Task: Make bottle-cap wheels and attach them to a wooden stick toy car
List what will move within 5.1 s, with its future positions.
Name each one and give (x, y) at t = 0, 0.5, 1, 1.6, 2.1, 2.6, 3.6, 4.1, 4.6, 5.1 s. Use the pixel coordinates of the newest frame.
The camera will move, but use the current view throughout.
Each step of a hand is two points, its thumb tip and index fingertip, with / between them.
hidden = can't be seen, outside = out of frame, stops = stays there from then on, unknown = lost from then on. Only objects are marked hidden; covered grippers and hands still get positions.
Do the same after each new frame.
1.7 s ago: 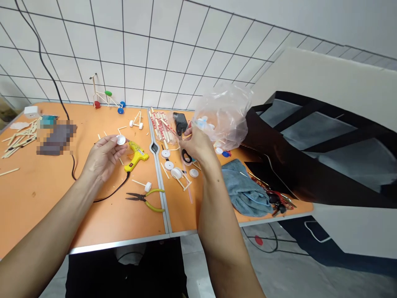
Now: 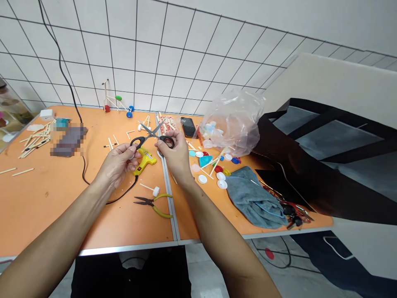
white bottle cap: hidden (136, 154) (132, 150) (140, 151) (135, 146) (129, 141) (121, 137) (126, 138) (130, 139) (132, 140)
black-handled scissors: (152, 135) (162, 137) (150, 137) (151, 150) (148, 150) (160, 151) (143, 148) (134, 153) (134, 153) (143, 145)
left hand: (142, 145)/(135, 150) (137, 148)/(142, 146) (136, 148)/(136, 141) (154, 150)/(147, 155) (149, 153)/(145, 153) (129, 141)/(130, 135) (119, 136)/(123, 126) (125, 138)/(125, 133) (129, 139)/(129, 134) (135, 143)/(129, 134)
right hand: (155, 140)/(164, 136) (163, 139)/(161, 132) (147, 145)/(146, 141) (149, 150)/(148, 138) (147, 151)/(142, 141) (149, 144)/(142, 137) (137, 151)/(132, 152) (142, 153)/(131, 148) (141, 150)/(132, 143) (137, 148)/(133, 155)

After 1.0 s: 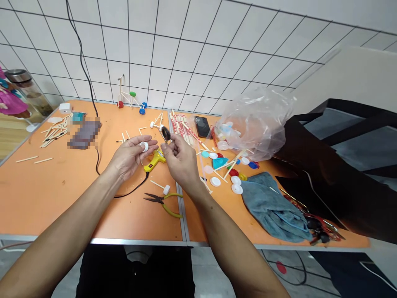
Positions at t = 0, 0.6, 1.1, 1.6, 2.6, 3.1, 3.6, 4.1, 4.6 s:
white bottle cap: (144, 147) (154, 148) (148, 143) (142, 138) (135, 133) (140, 135) (143, 136) stops
black-handled scissors: (166, 135) (165, 147) (161, 148) (172, 149) (153, 143) (144, 148) (144, 149) (155, 141) (143, 148)
left hand: (148, 145)/(149, 138) (168, 148)/(160, 153) (162, 151)/(158, 151) (142, 137)/(143, 132) (132, 132)/(137, 123) (138, 134)/(139, 129) (142, 136)/(143, 131) (149, 140)/(143, 131) (147, 139)/(140, 134)
right hand: (160, 143)/(159, 139) (162, 148)/(161, 136) (160, 149)/(155, 139) (163, 142)/(157, 134) (151, 149)/(145, 149) (155, 150)/(144, 145) (154, 147)/(144, 140) (150, 145)/(145, 152) (154, 148)/(144, 140)

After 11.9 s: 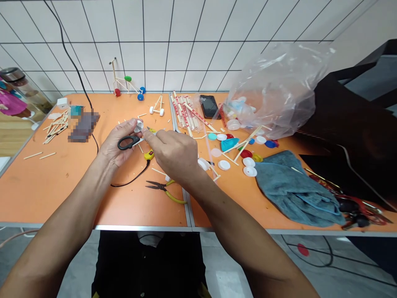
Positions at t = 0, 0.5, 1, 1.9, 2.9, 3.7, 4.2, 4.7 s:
black-handled scissors: (138, 140) (146, 127) (150, 136) (152, 129) (144, 129) (148, 129) (152, 135) (138, 138)
left hand: (141, 115)/(138, 122) (142, 118)/(137, 123) (147, 122)/(139, 117) (148, 122)/(138, 120) (144, 123)/(137, 124) (148, 127)/(140, 125) (144, 124)/(142, 118) (143, 116)/(138, 124)
right hand: (152, 135)/(141, 131) (144, 137)/(139, 139) (145, 131)/(150, 137) (146, 135)/(144, 139) (148, 138)/(144, 137) (147, 140)/(141, 141) (148, 132)/(148, 134) (155, 140)/(143, 133)

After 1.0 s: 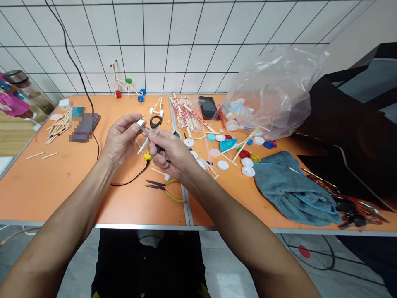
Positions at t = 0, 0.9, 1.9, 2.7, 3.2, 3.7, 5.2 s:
black-handled scissors: (150, 136) (152, 130) (144, 130) (148, 130) (152, 135) (138, 138) (137, 142)
left hand: (146, 123)/(139, 118) (148, 122)/(138, 121) (144, 123)/(137, 124) (147, 128)/(140, 126) (144, 125)/(142, 119) (143, 117)/(138, 125) (134, 109)/(133, 124)
right hand: (145, 131)/(150, 137) (146, 136)/(143, 139) (148, 139)/(144, 138) (146, 140)/(141, 141) (148, 133)/(148, 134) (155, 140)/(143, 133) (148, 137)/(143, 133)

